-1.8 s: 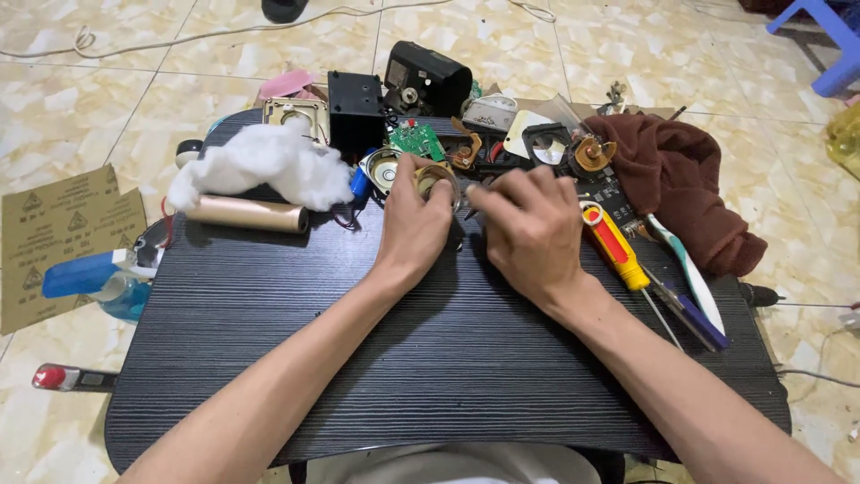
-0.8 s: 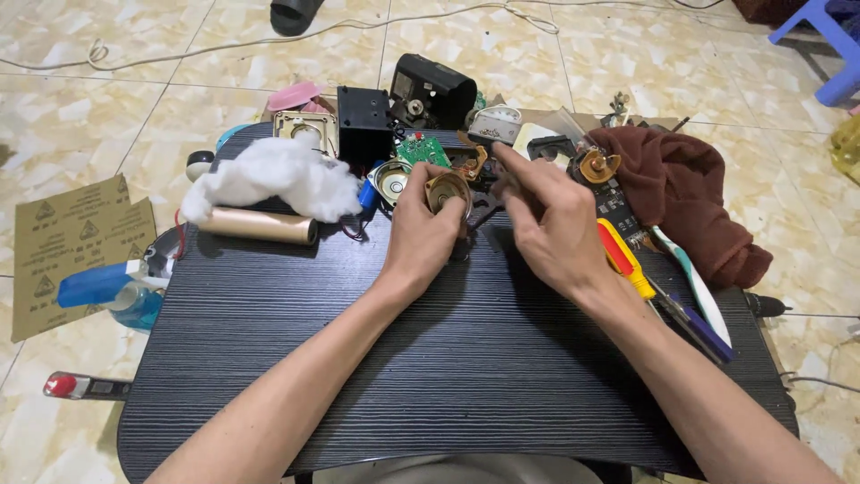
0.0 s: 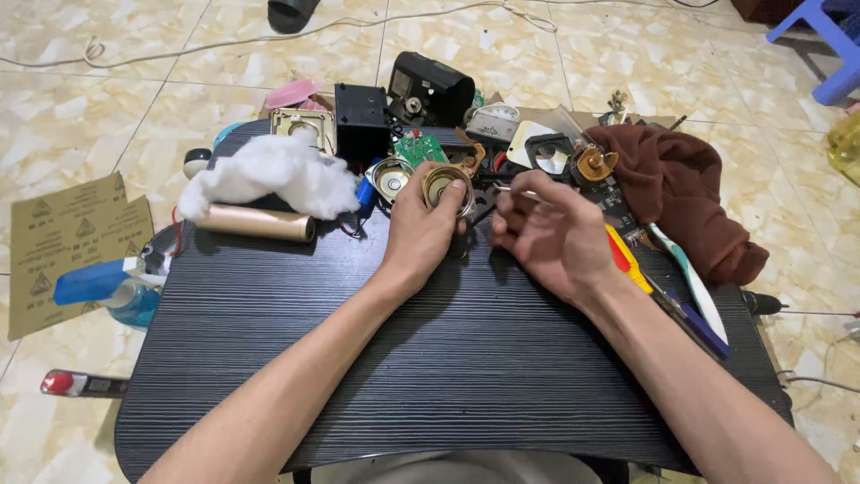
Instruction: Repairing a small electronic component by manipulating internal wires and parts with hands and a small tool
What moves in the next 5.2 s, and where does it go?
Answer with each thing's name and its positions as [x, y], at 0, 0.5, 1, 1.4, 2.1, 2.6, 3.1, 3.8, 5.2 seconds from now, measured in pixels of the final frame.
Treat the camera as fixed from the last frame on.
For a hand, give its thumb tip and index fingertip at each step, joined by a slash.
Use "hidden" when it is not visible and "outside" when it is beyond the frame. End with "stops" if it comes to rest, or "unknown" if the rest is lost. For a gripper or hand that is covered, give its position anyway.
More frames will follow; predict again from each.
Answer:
metal tweezers: [535, 196] [530, 202] [539, 214] [539, 214] [539, 214] [540, 207] [536, 214] [537, 210] [533, 223]
left hand: [459, 185]/[467, 176] [464, 199]/[467, 188] [463, 202]/[466, 187] [461, 202]/[465, 189] [453, 204]/[459, 189] [458, 208]/[462, 193] [456, 204]/[456, 192] [459, 202]/[465, 190] [456, 191]/[453, 183]
right hand: [538, 176]/[512, 186] [517, 185]/[497, 182] [503, 195]/[480, 190] [505, 193]/[482, 188] [496, 197]/[493, 183] [502, 195]/[500, 183] [494, 202]/[492, 191] [498, 195]/[496, 183] [481, 213]/[480, 200]

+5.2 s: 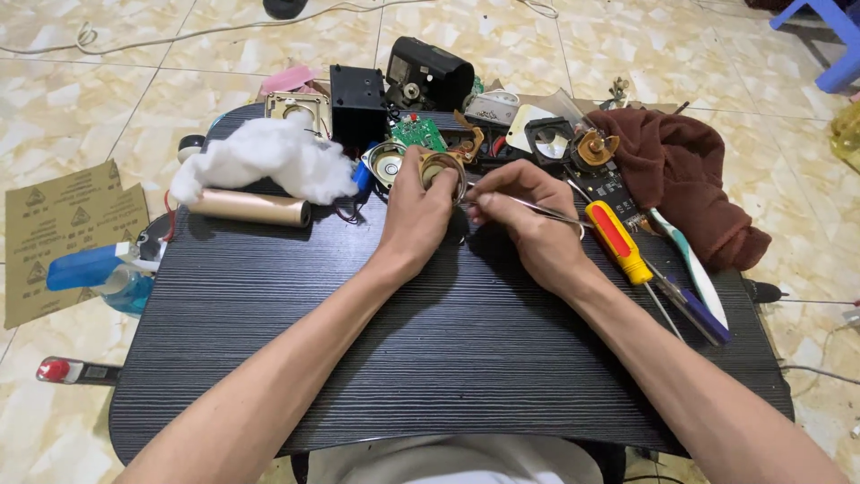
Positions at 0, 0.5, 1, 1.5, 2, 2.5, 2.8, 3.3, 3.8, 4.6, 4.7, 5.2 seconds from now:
small round metal speaker frame: [442, 177] [444, 177] [445, 176] [450, 175] [453, 179] [459, 169] [448, 172] [454, 181] [449, 177] stops
metal tweezers: [532, 207] [532, 202] [533, 199] [536, 191] [539, 190] [541, 191] [531, 194] stops
left hand: [453, 175]/[450, 167] [455, 173]/[454, 165] [451, 170]/[454, 159] [452, 173]/[453, 157] [460, 180]/[470, 169] [468, 168]/[469, 147] [451, 162]/[456, 155] [456, 166]/[469, 174] [450, 166]/[461, 175] stops
right hand: [479, 197]/[478, 184] [481, 194]/[481, 180] [484, 189]/[484, 177] [493, 182]/[493, 168] [494, 174]/[495, 162] [499, 175]/[499, 162] [485, 184]/[487, 172] [495, 176]/[494, 162] [489, 182]/[488, 172] stops

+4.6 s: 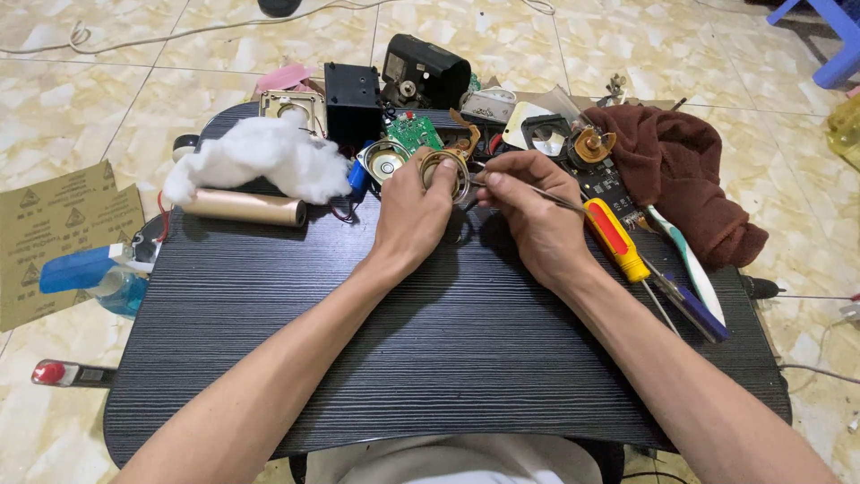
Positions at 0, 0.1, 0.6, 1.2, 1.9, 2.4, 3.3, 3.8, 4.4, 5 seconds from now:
left hand: [448, 164]/[454, 171] [446, 163]/[452, 170] [444, 164]/[453, 171] [445, 162]/[454, 161] [449, 161]/[450, 155] [444, 162]/[453, 163] [450, 164]/[456, 162] [453, 162]/[453, 155] [441, 161]/[447, 158] [447, 161]/[442, 152]
right hand: [488, 175]/[490, 163] [485, 183]/[486, 171] [488, 180]/[488, 167] [490, 179]/[487, 166] [491, 174]/[490, 161] [490, 175]/[488, 162] [488, 181]/[487, 168] [489, 177]/[487, 163] [476, 189]/[477, 175] [479, 184]/[478, 171]

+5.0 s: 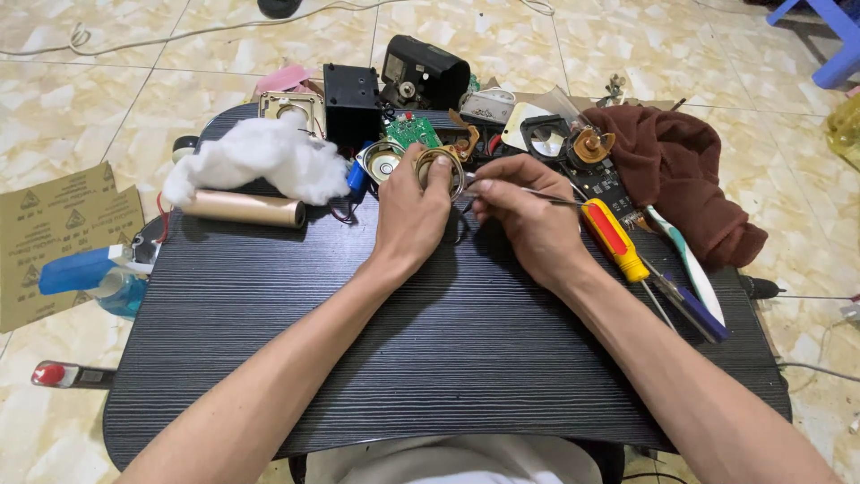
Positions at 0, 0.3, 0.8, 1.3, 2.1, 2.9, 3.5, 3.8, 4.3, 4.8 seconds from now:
small round metal speaker frame: [439, 175] [438, 174] [416, 160] [393, 163] [404, 165] [442, 173] [449, 180] [446, 180] [448, 180] [458, 186]
metal tweezers: [525, 191] [525, 189] [549, 192] [508, 184] [503, 186] [538, 196] [534, 197] [530, 202] stops
left hand: [446, 162]/[441, 152] [439, 159]/[445, 160] [413, 147]/[420, 143] [384, 145]/[391, 144] [403, 146]/[407, 150] [448, 171]/[445, 148] [454, 171]/[462, 175] [453, 170]/[464, 170] [447, 184]/[444, 167] [458, 173]/[471, 177]
right hand: [478, 184]/[477, 171] [484, 179]/[485, 166] [515, 157]/[504, 167] [479, 138]/[452, 149] [456, 144]/[435, 154] [489, 178]/[491, 171] [489, 179]/[489, 169] [485, 185]/[482, 176] [487, 183]/[484, 173] [490, 182]/[485, 169]

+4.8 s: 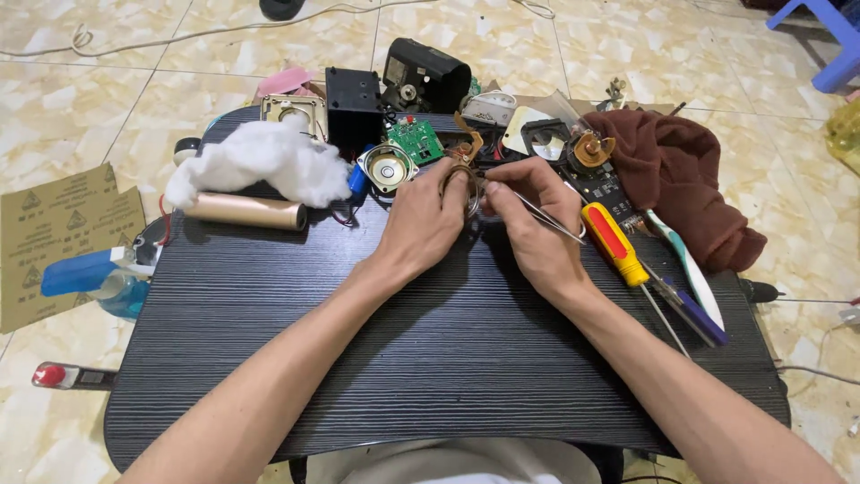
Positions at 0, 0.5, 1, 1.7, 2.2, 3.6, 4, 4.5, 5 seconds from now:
small round metal speaker frame: [460, 190] [454, 187] [459, 192] [452, 183] [458, 189] [444, 186] stops
left hand: [460, 176]/[473, 180] [451, 172]/[461, 180] [457, 180]/[467, 185] [451, 168]/[469, 172] [459, 169]/[475, 173] [453, 167]/[453, 161] [447, 159]/[459, 163] [446, 157]/[459, 165] [463, 159]/[452, 152]
right hand: [491, 186]/[487, 172] [485, 193]/[481, 179] [492, 190]/[491, 177] [489, 175]/[489, 188] [491, 174]/[489, 193] [482, 173]/[487, 191] [498, 170]/[496, 188] [504, 163]/[498, 184] [481, 174]/[480, 192]

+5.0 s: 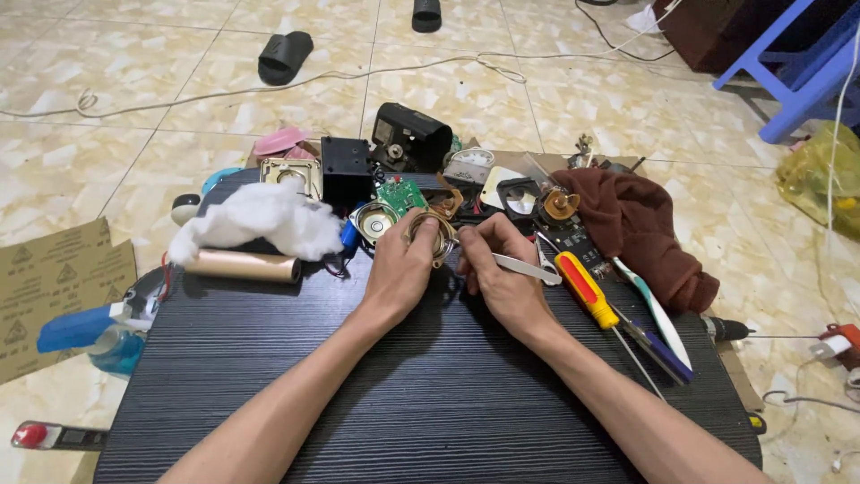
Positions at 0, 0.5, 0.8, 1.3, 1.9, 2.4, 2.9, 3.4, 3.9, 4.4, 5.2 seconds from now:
metal tweezers: [507, 262] [509, 257] [508, 256] [505, 265] [498, 272] [510, 266] [493, 274] [475, 277] [477, 284] [472, 290] [490, 274]
left hand: [444, 218]/[435, 210] [444, 220]/[443, 214] [440, 218]/[434, 208] [430, 217]/[424, 207] [432, 228]/[447, 235] [433, 224]/[449, 234] [423, 222]/[436, 228] [423, 222]/[433, 228] [417, 219]/[426, 226] [415, 217]/[426, 218] [447, 243]/[452, 236]
right hand: [461, 230]/[461, 246] [463, 226]/[463, 240] [465, 226]/[465, 241] [458, 235]/[462, 258] [451, 236]/[457, 259] [466, 227]/[468, 250] [450, 239]/[457, 256] [441, 242]/[452, 249] [438, 253]/[450, 257] [433, 256]/[450, 260] [449, 237]/[460, 246]

